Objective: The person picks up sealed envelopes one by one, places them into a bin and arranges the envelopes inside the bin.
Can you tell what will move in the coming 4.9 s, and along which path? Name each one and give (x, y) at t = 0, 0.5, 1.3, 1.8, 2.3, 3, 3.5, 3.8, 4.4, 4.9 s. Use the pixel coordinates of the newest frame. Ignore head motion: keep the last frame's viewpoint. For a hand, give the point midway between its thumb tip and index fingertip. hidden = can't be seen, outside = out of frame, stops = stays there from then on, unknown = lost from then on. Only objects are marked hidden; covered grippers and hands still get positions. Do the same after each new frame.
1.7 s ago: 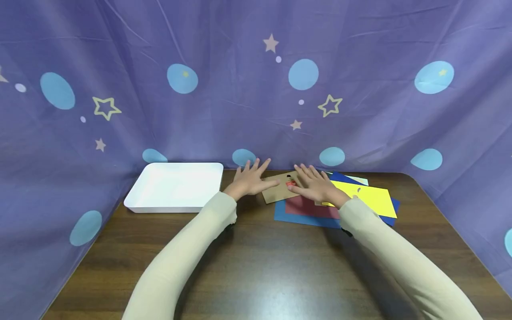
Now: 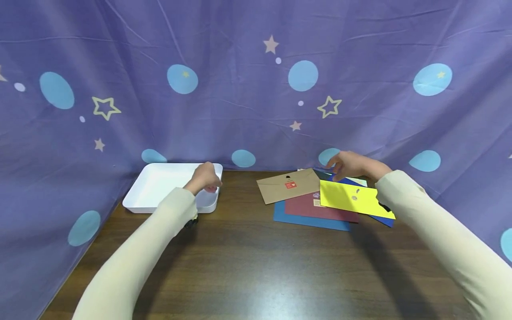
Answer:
white plastic bin: (173, 188) (177, 188) (201, 189) (216, 191) (222, 193) stops
left hand: (212, 185) (215, 186) (238, 188) (252, 190) (254, 187) (202, 168) (184, 172) (180, 175) (178, 183) (179, 188)
right hand: (324, 175) (344, 178) (354, 185) (352, 188) (352, 191) (354, 197) stops

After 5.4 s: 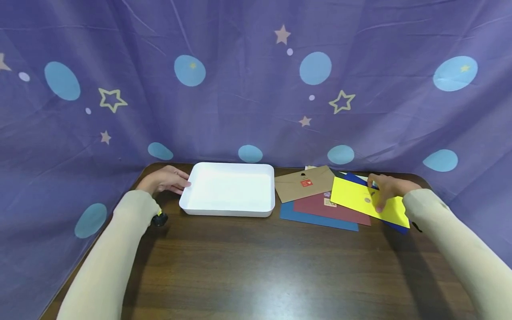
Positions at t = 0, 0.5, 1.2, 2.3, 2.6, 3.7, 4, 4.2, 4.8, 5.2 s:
yellow envelope: (369, 202) (369, 201) (368, 202) (370, 201) (368, 200) (363, 197) (365, 197) (365, 195) (343, 178) (321, 174)
right hand: (365, 200) (366, 199) (366, 201) (371, 201) (372, 195) (380, 188) (383, 189) (383, 187) (362, 171) (340, 164)

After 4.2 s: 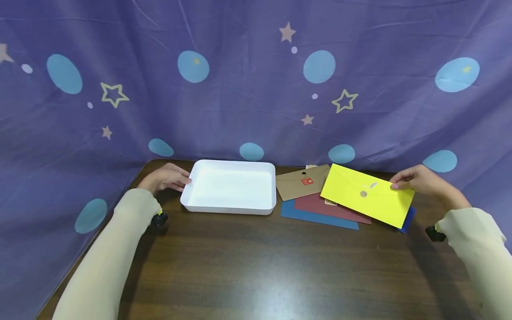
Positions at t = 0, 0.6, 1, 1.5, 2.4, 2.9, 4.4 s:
yellow envelope: (366, 195) (345, 177) (323, 173) (296, 179) (276, 178) (263, 173) (243, 179)
right hand: (384, 186) (364, 170) (342, 163) (310, 161) (288, 160) (278, 159) (257, 168)

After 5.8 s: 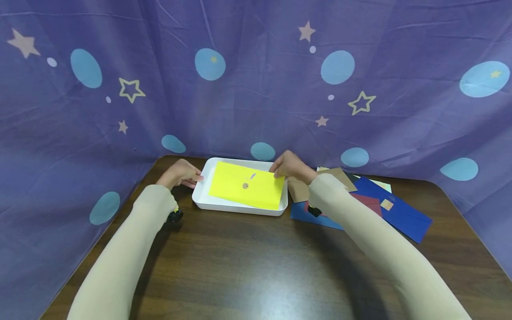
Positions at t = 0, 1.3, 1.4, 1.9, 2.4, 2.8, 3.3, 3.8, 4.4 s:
right hand: (267, 175) (260, 173) (260, 173) (261, 173) (261, 172) (262, 168) (278, 160) (303, 157) (328, 163)

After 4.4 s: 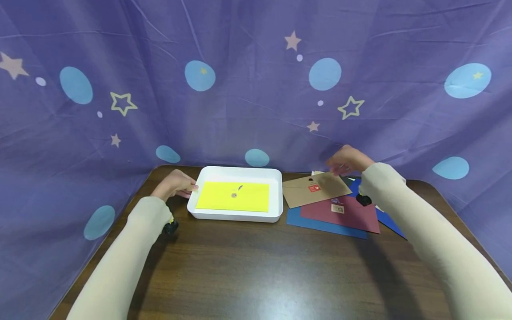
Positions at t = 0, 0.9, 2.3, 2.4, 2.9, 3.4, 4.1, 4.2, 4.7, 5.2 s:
brown envelope with red sticker: (314, 189) (314, 189) (310, 189) (310, 189) (311, 191) (315, 191) (323, 193) (324, 193) (325, 194) (326, 190)
right hand: (321, 166) (335, 171) (333, 179) (334, 178) (334, 184) (339, 186) (345, 187) (345, 188) (347, 190) (349, 189)

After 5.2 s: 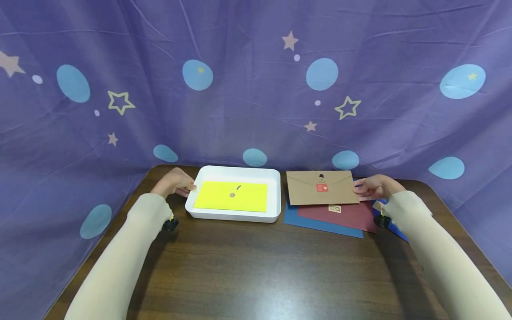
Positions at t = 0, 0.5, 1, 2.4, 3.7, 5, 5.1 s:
brown envelope with red sticker: (322, 188) (323, 179) (325, 177) (305, 175) (282, 183) (270, 186) (269, 186)
right hand: (346, 189) (346, 187) (348, 186) (331, 179) (315, 178) (298, 177) (297, 176)

